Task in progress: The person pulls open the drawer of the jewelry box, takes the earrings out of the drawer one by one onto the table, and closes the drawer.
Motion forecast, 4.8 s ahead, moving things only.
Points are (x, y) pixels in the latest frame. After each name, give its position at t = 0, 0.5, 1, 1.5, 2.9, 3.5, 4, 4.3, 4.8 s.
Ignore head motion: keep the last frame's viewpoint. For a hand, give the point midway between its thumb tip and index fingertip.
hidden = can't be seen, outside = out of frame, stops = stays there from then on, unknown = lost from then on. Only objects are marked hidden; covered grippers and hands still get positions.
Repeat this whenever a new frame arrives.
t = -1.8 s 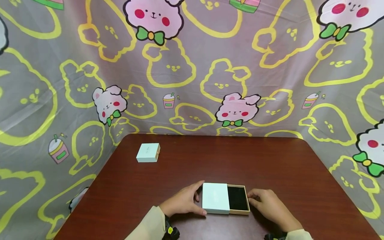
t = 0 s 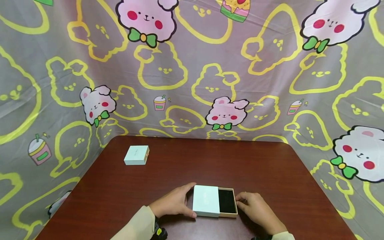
larger mint jewelry box with sliding drawer: (211, 201) (212, 201) (214, 201) (215, 201) (217, 202) stops
left hand: (197, 199) (198, 199) (200, 200) (201, 200) (205, 200) (207, 201) stops

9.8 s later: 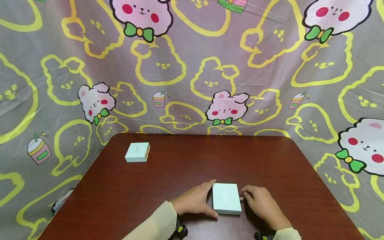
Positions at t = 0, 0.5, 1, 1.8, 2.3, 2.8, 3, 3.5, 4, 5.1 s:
right hand: (243, 194) (255, 180) (254, 180) (249, 182) (246, 183) (238, 183) (234, 183) (228, 181) (221, 180) (207, 175)

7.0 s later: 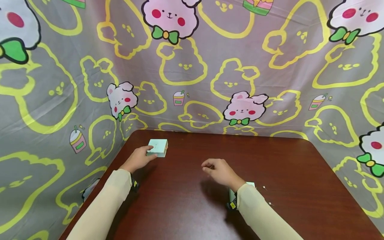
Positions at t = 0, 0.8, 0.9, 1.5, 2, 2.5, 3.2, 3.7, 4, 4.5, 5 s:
smaller mint jewelry box: (157, 148) (158, 148) (157, 148) (158, 147) (158, 147) (158, 147) (160, 151) (164, 155) (166, 157) (170, 162) (174, 165)
left hand: (154, 151) (153, 150) (153, 150) (152, 148) (151, 145) (151, 146) (153, 149) (155, 153) (158, 155) (162, 159) (166, 163)
right hand: (202, 169) (199, 169) (198, 169) (198, 170) (195, 169) (193, 170) (191, 170) (190, 171) (189, 171) stops

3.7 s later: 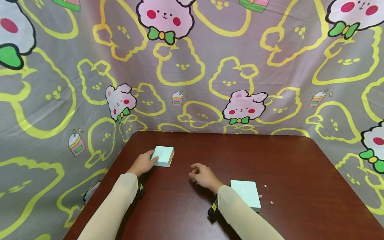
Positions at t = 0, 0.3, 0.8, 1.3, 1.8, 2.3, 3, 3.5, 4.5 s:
smaller mint jewelry box: (163, 156) (166, 158) (170, 163) (173, 166) (174, 167) (174, 168) (176, 169) (178, 172) (179, 178)
left hand: (155, 154) (158, 156) (162, 160) (166, 164) (167, 165) (166, 167) (168, 169) (169, 172) (171, 177)

